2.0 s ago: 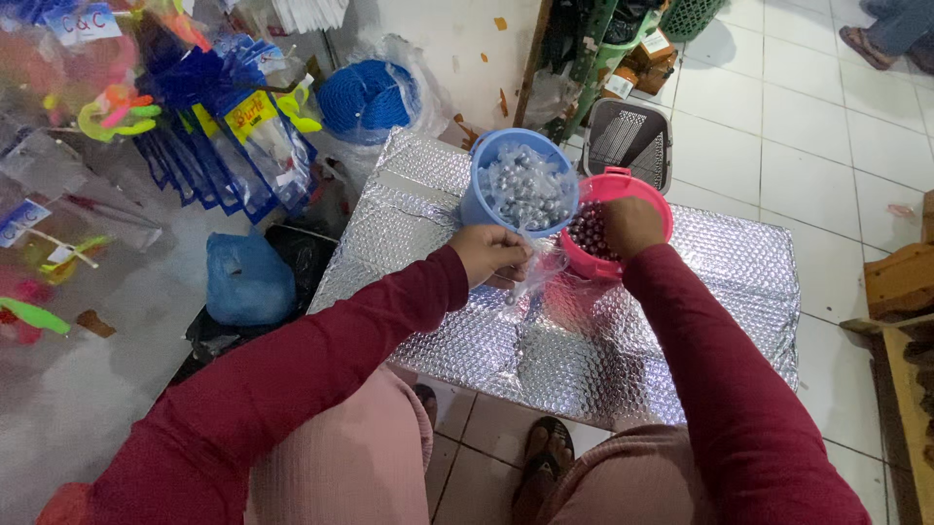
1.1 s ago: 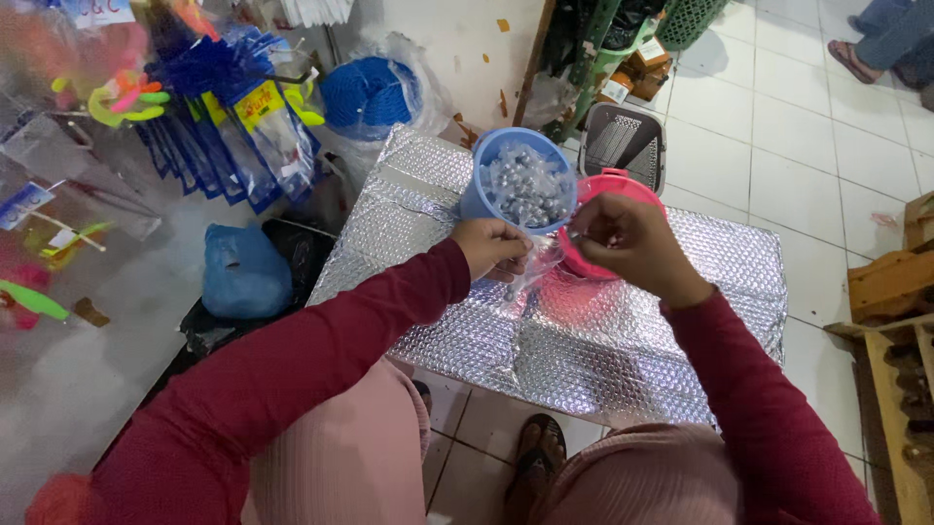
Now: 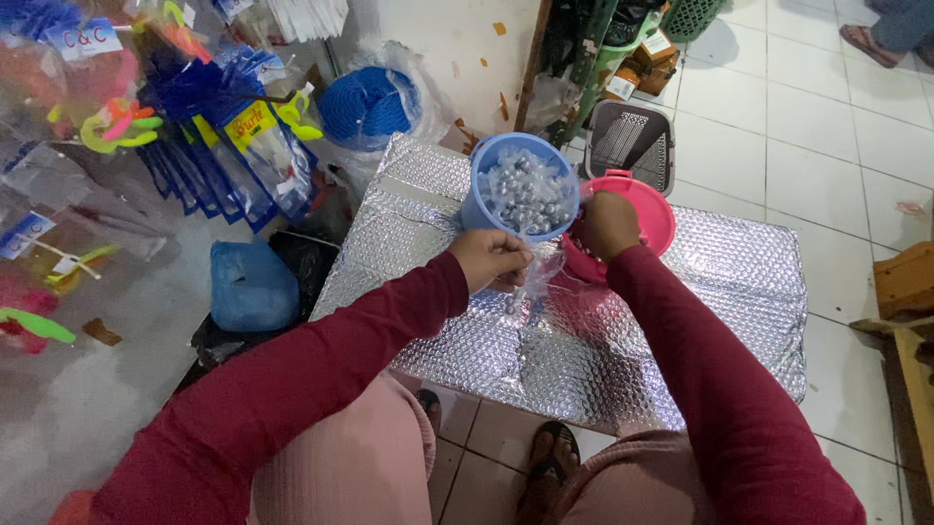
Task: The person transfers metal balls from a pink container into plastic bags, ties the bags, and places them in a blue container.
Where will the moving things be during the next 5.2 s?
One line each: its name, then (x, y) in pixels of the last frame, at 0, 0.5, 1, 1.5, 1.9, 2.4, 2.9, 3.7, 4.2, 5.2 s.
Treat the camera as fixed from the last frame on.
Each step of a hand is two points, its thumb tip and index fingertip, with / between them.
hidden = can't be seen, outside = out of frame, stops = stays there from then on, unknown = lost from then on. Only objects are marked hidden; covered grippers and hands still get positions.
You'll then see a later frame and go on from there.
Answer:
small clear plastic bag: (536, 277) (531, 280) (531, 277) (531, 280) (531, 280) (530, 277) (528, 275) (536, 292) (537, 293) (525, 315)
small metal ball: hidden (598, 193) (541, 246) hidden hidden hidden hidden hidden hidden hidden
left hand: (531, 258)/(528, 254) (528, 259)/(527, 252) (531, 259)/(531, 251) (528, 259)/(527, 253) (529, 260)/(528, 254) (523, 260)/(523, 252) (527, 254)/(527, 249) (537, 263)/(537, 263) (576, 335)/(581, 248) (546, 309)/(533, 327)
right hand: (573, 223)/(583, 220) (594, 208)/(600, 196) (546, 267)/(541, 245) (587, 223)/(594, 217) (587, 219)/(596, 214) (576, 217)/(590, 213) (559, 233)/(568, 222) (563, 283)/(568, 281) (552, 277)/(552, 269) (560, 302)/(525, 263)

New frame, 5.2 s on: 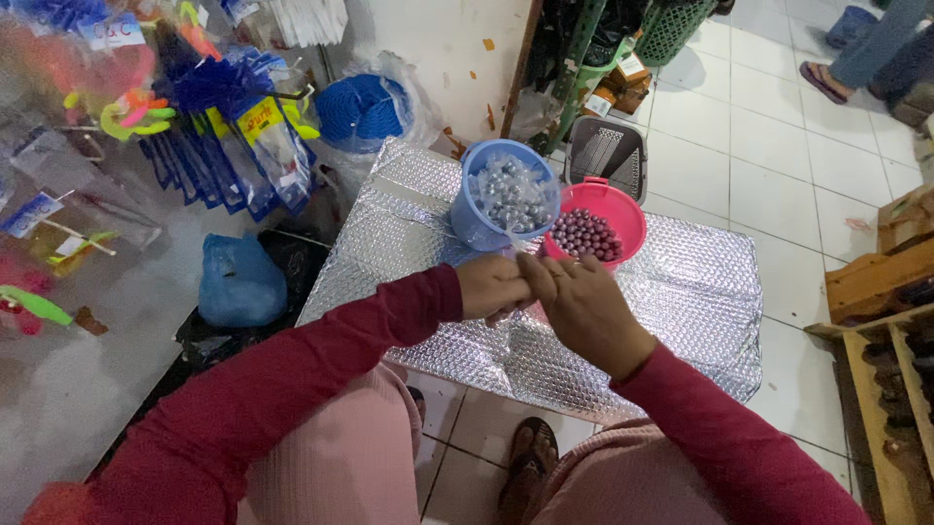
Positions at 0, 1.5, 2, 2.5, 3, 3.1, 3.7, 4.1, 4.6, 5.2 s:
small clear plastic bag: (514, 299) (537, 295) (530, 294) (536, 269) (538, 274) (538, 271) (536, 255) (514, 202) hidden hidden
left hand: (532, 294)/(521, 310) (546, 285)/(553, 270) (541, 273)/(547, 264) (544, 259)/(546, 253) (546, 264)/(541, 271) (539, 260)/(542, 263) (509, 298)/(502, 287) (508, 305)/(501, 297) (500, 309)/(494, 299) (498, 306)/(491, 298)
right hand: (546, 287)/(514, 251) (560, 287)/(565, 274) (554, 269)/(550, 273) (539, 270)/(551, 274) (546, 270)/(559, 267) (539, 274)/(547, 260) (548, 230)/(552, 229) (520, 175)/(528, 174) (526, 273)/(517, 278) (521, 296)/(521, 295)

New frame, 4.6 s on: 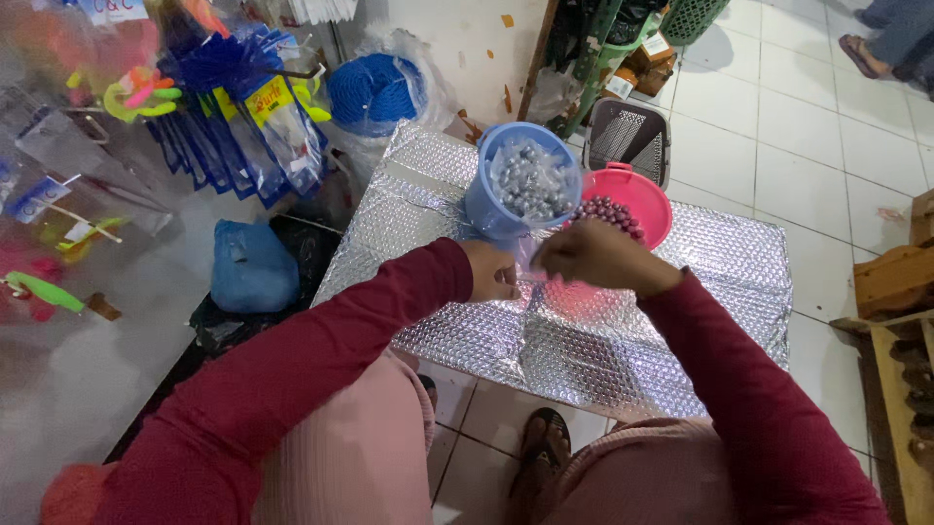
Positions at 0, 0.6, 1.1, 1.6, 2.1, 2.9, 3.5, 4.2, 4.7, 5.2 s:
small clear plastic bag: hidden hidden hidden (532, 272) (537, 268) (553, 256) (617, 210) (555, 258) (550, 233) (551, 256)
stack of empty clear plastic bags: (525, 262) (526, 265) (526, 266) (520, 275) (525, 282) stops
left hand: (516, 299)/(509, 289) (514, 296)/(507, 287) (512, 294)/(502, 285) (531, 297)/(523, 249) (538, 268)/(525, 239) (523, 263)/(516, 278) (526, 259)/(488, 228) (553, 241)/(551, 233) (529, 206)/(528, 201) (558, 243)/(559, 239)
right hand: (544, 263)/(534, 268) (536, 286)/(537, 284) (537, 282)/(539, 280) (549, 264)/(552, 263) (556, 259)/(553, 255) (569, 234)/(569, 229) (660, 190)/(659, 189) (569, 247)/(570, 229) (601, 215)/(600, 228) (553, 248)/(577, 259)

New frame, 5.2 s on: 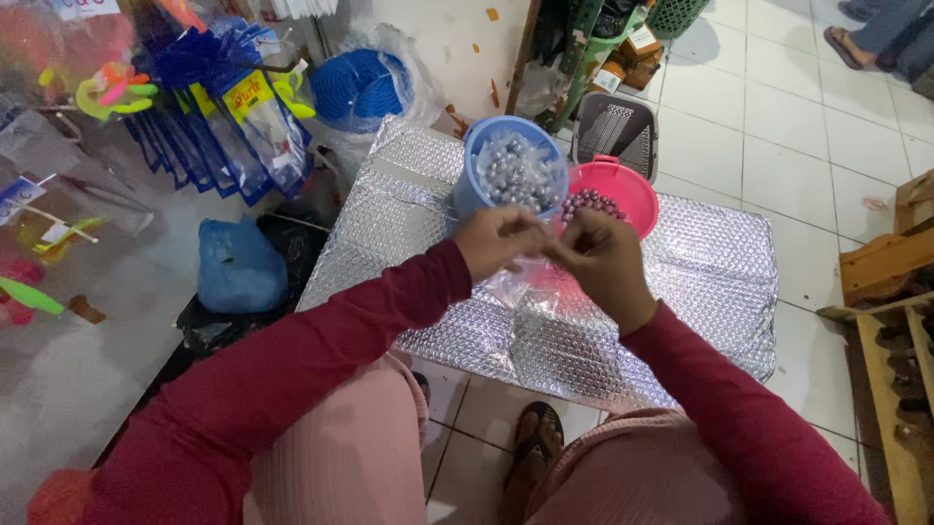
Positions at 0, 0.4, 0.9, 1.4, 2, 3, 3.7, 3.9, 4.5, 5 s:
small clear plastic bag: (537, 248) (542, 228) (530, 235) (529, 241) (525, 242) (523, 245) stops
small metal ball: hidden hidden hidden hidden hidden hidden hidden (580, 187) (527, 226) hidden
left hand: (544, 234)/(545, 231) (527, 217)/(527, 219) (525, 215)/(522, 219) (528, 236)/(525, 230) (521, 236)/(519, 227) (517, 235)/(518, 226) (515, 233)/(515, 226) (515, 230)/(514, 223) (515, 230)/(518, 222) (518, 223)/(519, 219)
right hand: (539, 240)/(563, 251) (541, 227)/(563, 249) (557, 231)/(543, 228) (599, 190)/(604, 184) (591, 235)/(597, 227) (591, 245)/(592, 242) (583, 215)/(589, 205) (581, 195)/(582, 188) (537, 243)/(529, 229) (585, 207)/(588, 201)

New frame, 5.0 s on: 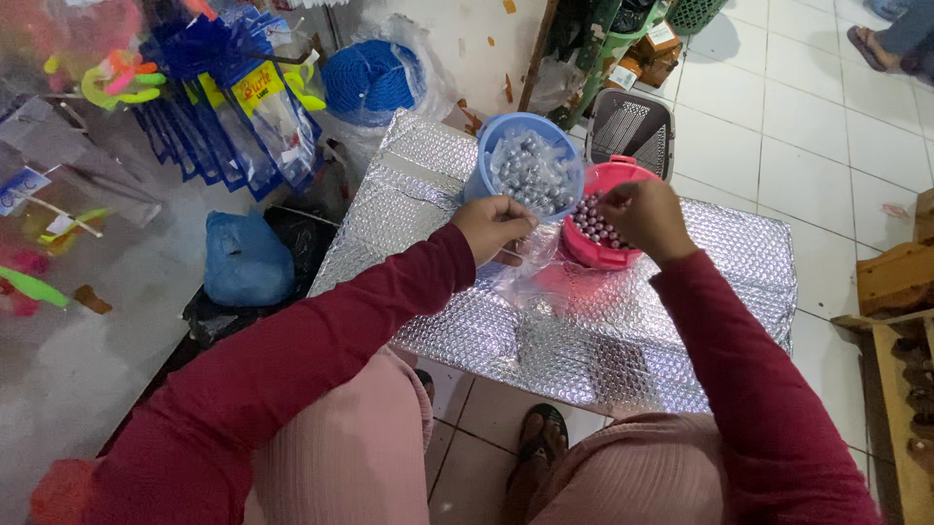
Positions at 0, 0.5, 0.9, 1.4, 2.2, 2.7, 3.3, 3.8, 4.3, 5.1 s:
right hand: (600, 207)/(603, 202) (607, 233)/(609, 227) (599, 234)/(610, 225) (605, 239)/(615, 231) (611, 210)/(611, 196) (549, 242)/(536, 223) (607, 208)/(606, 205) (614, 225)/(618, 225) (615, 232)/(621, 231) (553, 245)/(554, 236)

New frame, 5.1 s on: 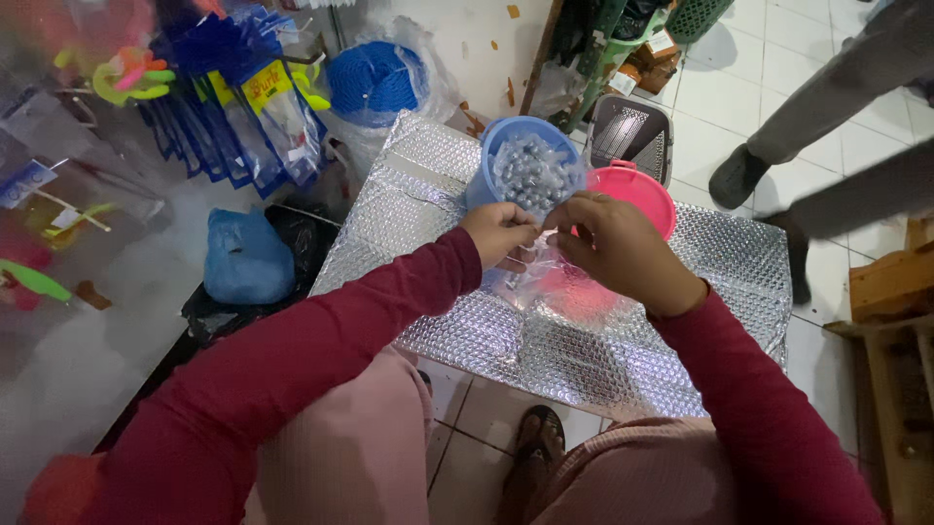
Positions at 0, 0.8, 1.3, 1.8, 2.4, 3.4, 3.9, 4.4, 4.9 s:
right hand: (556, 242)/(558, 233) (616, 226)/(624, 224) (609, 226)/(622, 228) (600, 237)/(615, 229) (597, 221)/(606, 220) (559, 253)/(548, 227) (569, 229)/(562, 214) (609, 232)/(610, 222) (609, 235)/(619, 228)

